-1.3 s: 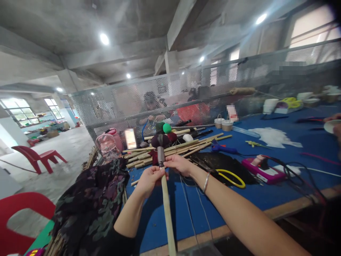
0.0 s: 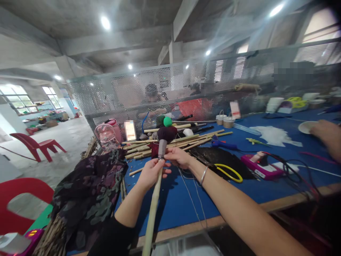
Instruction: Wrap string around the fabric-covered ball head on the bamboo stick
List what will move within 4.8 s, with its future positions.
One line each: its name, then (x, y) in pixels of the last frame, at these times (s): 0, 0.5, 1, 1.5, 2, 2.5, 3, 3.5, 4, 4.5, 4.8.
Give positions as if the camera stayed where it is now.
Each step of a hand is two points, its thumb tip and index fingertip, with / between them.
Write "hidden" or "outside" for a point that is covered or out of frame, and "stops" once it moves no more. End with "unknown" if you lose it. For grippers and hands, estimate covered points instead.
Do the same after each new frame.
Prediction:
bamboo stick with fabric-covered ball head: (157, 191) (158, 191) (159, 189) (158, 187) (160, 187) (155, 188) (153, 187) (153, 192) (150, 192) stops
left hand: (167, 160)/(168, 162) (164, 159)/(161, 160) (161, 157)/(162, 162) (161, 157)/(161, 162) (160, 156)/(165, 167) (164, 159)/(158, 156) (161, 157)/(158, 156) (167, 163)/(160, 157) (163, 161)/(160, 158) (158, 156)/(158, 159) (155, 154)/(156, 159)
right hand: (164, 157)/(163, 156) (162, 154)/(164, 155) (163, 153)/(167, 154) (163, 152)/(167, 154) (163, 152)/(163, 152) (161, 154)/(162, 155) (162, 152)/(164, 152) (158, 154)/(160, 156) (158, 153)/(159, 156) (159, 156)/(159, 157) (158, 157)/(158, 158)

